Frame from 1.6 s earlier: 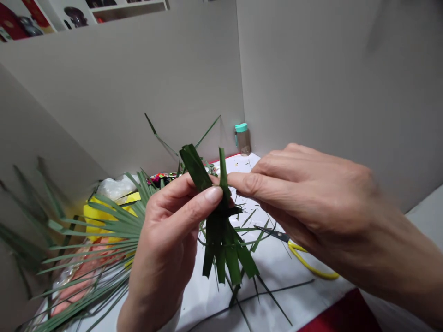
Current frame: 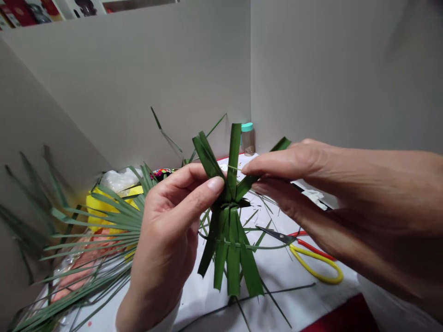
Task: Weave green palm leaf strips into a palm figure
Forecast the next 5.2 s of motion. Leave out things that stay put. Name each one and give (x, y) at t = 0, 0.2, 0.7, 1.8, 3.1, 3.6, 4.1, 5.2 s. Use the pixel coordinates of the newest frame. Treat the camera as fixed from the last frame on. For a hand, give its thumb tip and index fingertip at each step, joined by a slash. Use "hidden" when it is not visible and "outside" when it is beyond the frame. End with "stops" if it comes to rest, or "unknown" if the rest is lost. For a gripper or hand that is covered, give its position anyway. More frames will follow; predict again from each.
woven green palm leaf figure: (228, 205) (226, 204) (228, 200) (227, 202) (227, 200) (228, 198) (230, 195) (229, 194)
left hand: (227, 171)/(232, 171) (225, 172)/(229, 176) (227, 169)/(231, 164) (228, 169)/(233, 165) (228, 166)/(229, 161) (229, 169)/(232, 161) (232, 167)/(230, 160) (231, 165)/(229, 157)
right hand: (267, 179)/(249, 181) (265, 176)/(242, 176) (265, 185)/(235, 171) (265, 180)/(246, 177) (271, 165)/(245, 182) (275, 172)/(271, 212) (276, 164)/(259, 203) (222, 200)/(221, 190)

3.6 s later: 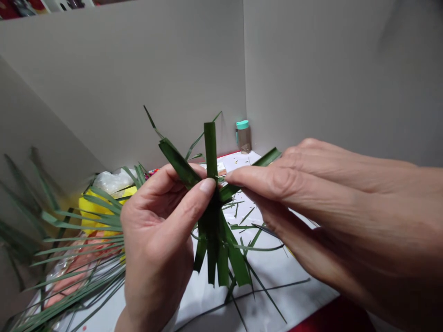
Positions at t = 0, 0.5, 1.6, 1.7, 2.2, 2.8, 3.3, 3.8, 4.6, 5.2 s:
woven green palm leaf figure: (213, 208) (215, 205) (214, 204) (214, 204) (218, 203) (213, 216) (212, 216) (212, 215) (210, 222) (216, 221)
left hand: (215, 176)/(218, 168) (218, 174)/(216, 167) (218, 171)/(215, 163) (219, 171)/(216, 162) (216, 175)/(220, 161) (213, 176)/(225, 168) (210, 179)/(216, 174) (216, 177)/(221, 175) (213, 182)/(225, 173) (218, 181)/(226, 167)
right hand: (260, 182)/(259, 222) (261, 174)/(247, 212) (203, 213)/(207, 198) (226, 199)/(224, 205) (257, 176)/(237, 193) (263, 189)/(228, 193) (258, 188)/(223, 189) (263, 189)/(227, 193) (252, 191)/(224, 200) (258, 187)/(226, 198)

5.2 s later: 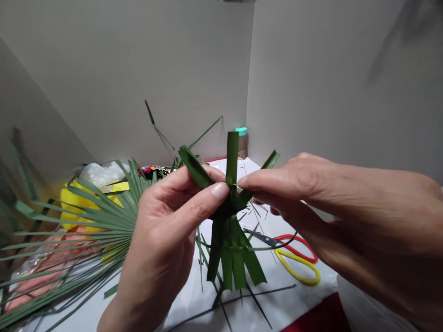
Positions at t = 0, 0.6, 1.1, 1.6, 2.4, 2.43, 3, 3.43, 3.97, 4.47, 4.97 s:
woven green palm leaf figure: (226, 214) (232, 218) (231, 218) (233, 226) (234, 225) (235, 225) (240, 221) (242, 226) (243, 236) (245, 229) (244, 232)
left hand: (229, 178)/(240, 165) (239, 183)/(243, 175) (233, 183)/(231, 185) (235, 186)/(235, 191) (235, 183)/(242, 176) (234, 183)/(241, 175) (242, 156)/(239, 153) (243, 162)/(242, 160) (238, 186)/(239, 199) (242, 167)/(242, 172) (238, 192)/(242, 201)
right hand: (267, 185)/(236, 194) (258, 193)/(241, 181) (275, 194)/(245, 193) (278, 192)/(244, 198) (281, 200)/(250, 193) (283, 198)/(251, 189) unknown

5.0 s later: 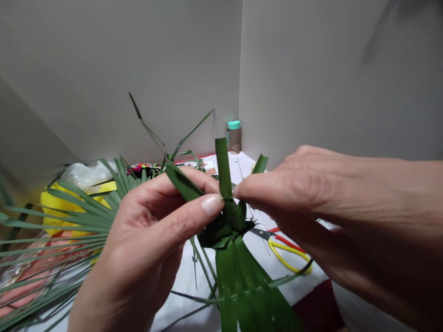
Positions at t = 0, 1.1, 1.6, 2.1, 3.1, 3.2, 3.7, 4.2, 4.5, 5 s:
woven green palm leaf figure: (228, 237) (219, 229) (232, 229) (219, 213) (196, 207) (200, 204) (209, 187) (197, 192) (202, 197) (206, 213)
left hand: (223, 192)/(226, 203) (222, 182)/(238, 175) (242, 195)/(255, 173) (222, 183)/(227, 177) (193, 164)/(193, 168) (192, 162)/(196, 165) (211, 176)/(195, 151) (235, 215)/(192, 130) (243, 224)/(208, 130) (244, 251)/(226, 149)

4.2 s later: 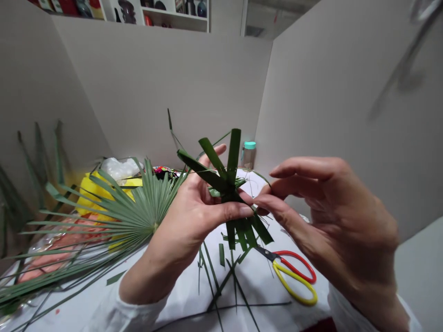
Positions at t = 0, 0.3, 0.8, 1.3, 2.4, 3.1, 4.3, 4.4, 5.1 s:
woven green palm leaf figure: (230, 192) (234, 196) (236, 208) (244, 218) (250, 219) (251, 220) (245, 216) (244, 216) (248, 212)
left hand: (257, 214)/(228, 147) (263, 221)/(243, 150) (261, 240)/(254, 165) (264, 241)/(265, 199) (259, 201)/(253, 201) (253, 191)/(253, 193) (245, 182)/(243, 192) (243, 181)/(241, 193) (245, 178)/(238, 195)
right hand: (257, 199)/(270, 178) (260, 196)/(277, 179) (284, 200)/(282, 186) (248, 210)/(248, 189) (254, 197)/(256, 200) (264, 194)/(258, 193) (266, 200)/(249, 196) (265, 200)/(249, 201) (275, 202)/(260, 210)

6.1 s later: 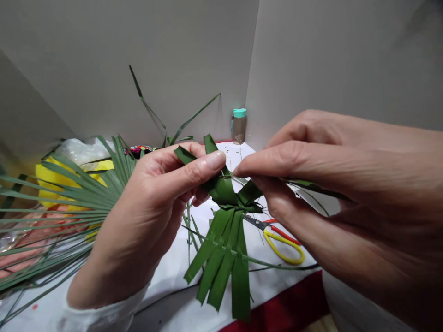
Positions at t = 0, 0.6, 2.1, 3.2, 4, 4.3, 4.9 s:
woven green palm leaf figure: (232, 207) (230, 200) (228, 228) (235, 215) (234, 210) (235, 206) (237, 202)
left hand: (230, 155)/(224, 173) (229, 150)/(217, 169) (241, 148)/(257, 170) (242, 184)/(241, 148) (229, 162)/(230, 155) (233, 163)/(232, 150) (227, 160)/(233, 144)
right hand: (267, 185)/(254, 212) (271, 182)/(233, 180) (244, 186)/(238, 173) (269, 183)/(245, 201) (274, 182)/(267, 210) (277, 189)/(299, 237) (276, 193)/(311, 233)

